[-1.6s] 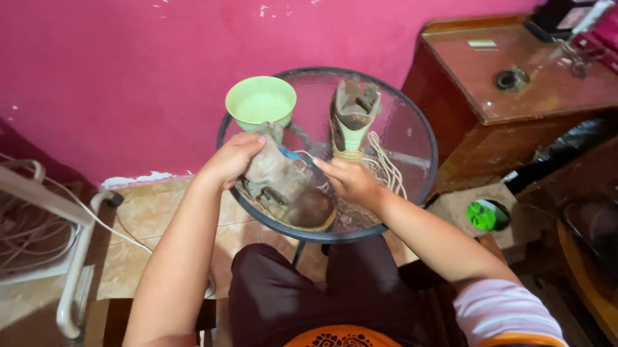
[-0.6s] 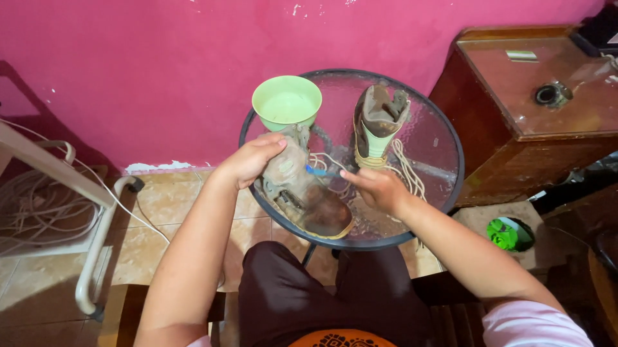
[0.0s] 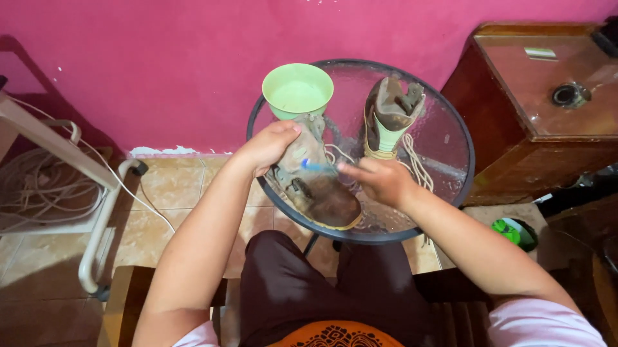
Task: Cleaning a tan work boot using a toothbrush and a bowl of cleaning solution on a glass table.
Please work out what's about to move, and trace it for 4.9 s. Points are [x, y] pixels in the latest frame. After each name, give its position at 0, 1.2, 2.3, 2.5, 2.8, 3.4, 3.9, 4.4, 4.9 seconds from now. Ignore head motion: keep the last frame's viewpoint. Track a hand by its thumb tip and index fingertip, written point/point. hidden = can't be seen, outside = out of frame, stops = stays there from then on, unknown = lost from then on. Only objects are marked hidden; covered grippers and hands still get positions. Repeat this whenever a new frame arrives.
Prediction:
tan work boot: [314, 181] [312, 181] [307, 173] [308, 173] [309, 177] [315, 172] [306, 172] [311, 177] [304, 191]
blue toothbrush: [326, 168] [311, 151] [303, 154] [306, 146] [306, 153] [325, 85] [299, 108] [310, 83] [331, 75]
left hand: [298, 127]/[303, 129] [292, 115]/[307, 131] [293, 161]/[307, 130] [293, 161]/[305, 130] [293, 161]/[306, 132] [299, 189]/[307, 149] [270, 190]/[258, 136] [281, 183]/[279, 137] [281, 192]/[265, 160]
right hand: [362, 174]/[343, 169] [352, 160]/[327, 149] [335, 171]/[318, 159] [336, 171]/[321, 157] [337, 171]/[321, 158] [342, 104]/[336, 96] [309, 93]/[308, 96] [329, 88]/[325, 85] [356, 94]/[344, 85]

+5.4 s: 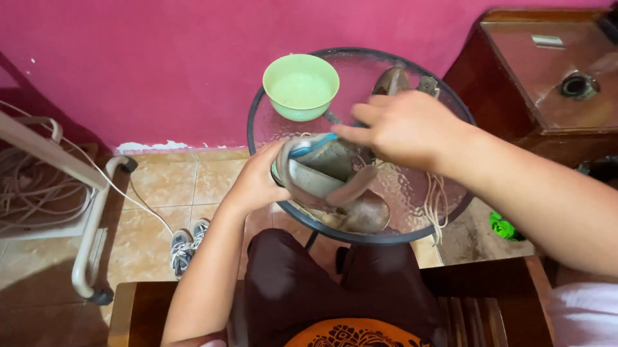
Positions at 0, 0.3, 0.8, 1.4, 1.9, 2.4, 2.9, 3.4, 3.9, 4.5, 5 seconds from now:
tan work boot: [330, 190] [324, 191] [322, 194] [327, 194] [299, 166] [307, 175] [314, 180] [316, 180] [319, 182] [315, 176] [304, 164]
blue toothbrush: [319, 144] [306, 138] [298, 145] [304, 145] [305, 188] [320, 214] [336, 215] [346, 220] [327, 227] [345, 212] [329, 68]
left hand: [300, 193]/[297, 143] [302, 190]/[300, 143] [300, 195]/[303, 147] [305, 192]/[308, 143] [281, 184]/[265, 174] [291, 199]/[278, 193] [305, 218]/[287, 196] [303, 218]/[294, 198] [306, 219]/[298, 201] [301, 212]/[287, 187] [301, 201]/[262, 163]
right hand: [372, 134]/[348, 132] [343, 129]/[332, 127] [334, 133]/[323, 129] [341, 131]/[330, 132] [361, 200]/[337, 193] [374, 208]/[361, 199] [352, 251]/[336, 242] [352, 227]/[347, 226] [348, 240]/[341, 234] [374, 226]/[379, 236] [360, 72]/[337, 67]

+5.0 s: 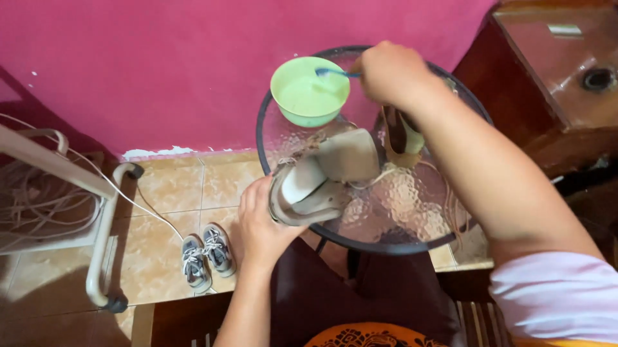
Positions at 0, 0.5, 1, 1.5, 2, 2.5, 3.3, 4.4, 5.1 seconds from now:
tan work boot: [319, 175] [321, 173] [324, 182] [333, 188] [334, 189] [334, 194] [336, 185] [328, 179] [333, 180]
blue toothbrush: [340, 73] [320, 86] [398, 165] [345, 226] [341, 238] [347, 250] [376, 222] [312, 101] [407, 124]
left hand: [316, 214]/[275, 177] [314, 217]/[277, 180] [316, 220]/[290, 185] [325, 225]/[307, 202] [322, 226]/[310, 207] [318, 227]/[316, 212] [319, 220]/[313, 202] [320, 219]/[293, 181] [334, 234]/[293, 184]
right hand: [373, 77]/[349, 71] [335, 82]/[335, 85] [432, 189]/[418, 175] [365, 236]/[357, 234] [359, 240]/[356, 236] [390, 251]/[378, 244] [421, 247]/[402, 234] [329, 99]/[328, 99] [440, 150]/[424, 143]

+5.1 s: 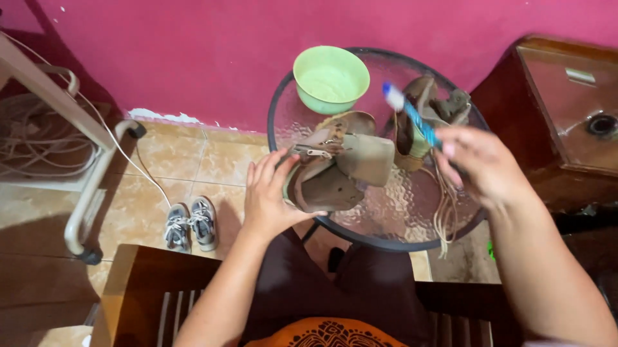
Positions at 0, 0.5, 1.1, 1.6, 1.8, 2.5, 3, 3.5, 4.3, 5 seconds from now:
tan work boot: [335, 162] [339, 168] [336, 166] [343, 181] [339, 184] [340, 192] [338, 195] [336, 195] [341, 198] [337, 190]
blue toothbrush: [417, 120] [351, 213] [345, 206] [363, 212] [336, 237] [335, 237] [350, 227] [335, 256] [356, 250] [352, 250]
left hand: [325, 215]/[296, 158] [333, 221]/[309, 172] [317, 218]/[311, 171] [315, 231]/[322, 189] [320, 226]/[323, 194] [311, 230]/[321, 200] [310, 229]/[317, 200] [306, 231]/[315, 201] [312, 230]/[320, 203] [313, 229]/[318, 196]
right hand: [444, 149]/[429, 142] [378, 234]/[375, 232] [367, 224]/[358, 213] [379, 226]/[377, 217] [354, 251]/[342, 239] [345, 248]/[331, 238] [368, 246]/[356, 236] [355, 281]/[341, 266] [372, 274]/[366, 262] [372, 279]/[362, 264]

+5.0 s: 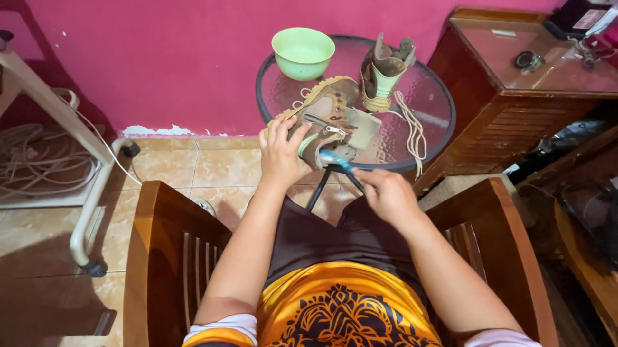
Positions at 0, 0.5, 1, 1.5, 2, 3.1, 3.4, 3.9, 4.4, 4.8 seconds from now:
blue toothbrush: [345, 166] [402, 104] [359, 152] [342, 165] [354, 159] [340, 161] [354, 150] [331, 146] [355, 136] [360, 135]
left hand: [310, 163]/[309, 126] [325, 158]/[303, 119] [319, 164]/[308, 124] [313, 166]/[309, 128] [312, 166]/[311, 129] [308, 165]/[308, 129] [313, 164]/[307, 127] stops
right hand: [365, 186]/[355, 178] [432, 147]/[422, 126] [379, 172]/[370, 163] [364, 179]/[352, 171] [374, 176]/[366, 169] [355, 175]/[350, 172] [370, 168]/[361, 160] [343, 153]/[340, 157] [361, 145]/[370, 150] [378, 145]/[372, 146]

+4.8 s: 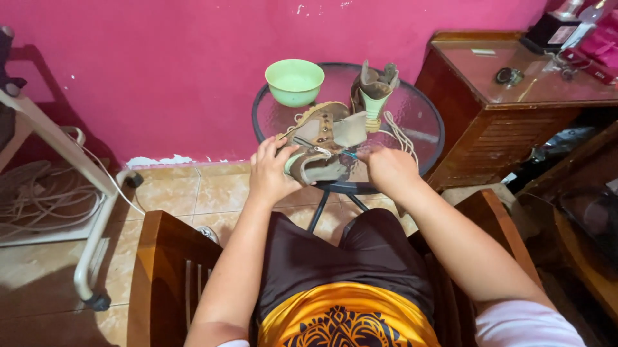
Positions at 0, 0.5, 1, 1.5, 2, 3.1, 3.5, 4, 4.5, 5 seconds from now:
tan work boot: [319, 141] [319, 141] [318, 138] [319, 140] [318, 137] [306, 184] [274, 237] [265, 283] [271, 284] [275, 287]
blue toothbrush: [352, 155] [325, 181] [324, 185] [340, 180] [341, 169] [311, 118] [297, 155] [278, 216] [281, 213] [284, 210]
left hand: [311, 183]/[297, 149] [307, 186]/[298, 148] [306, 182]/[297, 141] [305, 183]/[299, 143] [308, 177]/[294, 137] [285, 156]/[304, 143] [257, 197]/[284, 190] [241, 231]/[275, 224] [259, 238]/[286, 229] [264, 239]/[293, 229]
right hand: [370, 164]/[365, 165] [343, 191]/[333, 190] [350, 206]/[337, 201] [362, 202]/[350, 192] [366, 184]/[360, 183] [347, 110]/[338, 112] [348, 144]/[312, 141] [314, 207]/[308, 208] [300, 214]/[314, 221] [299, 203]/[320, 196]

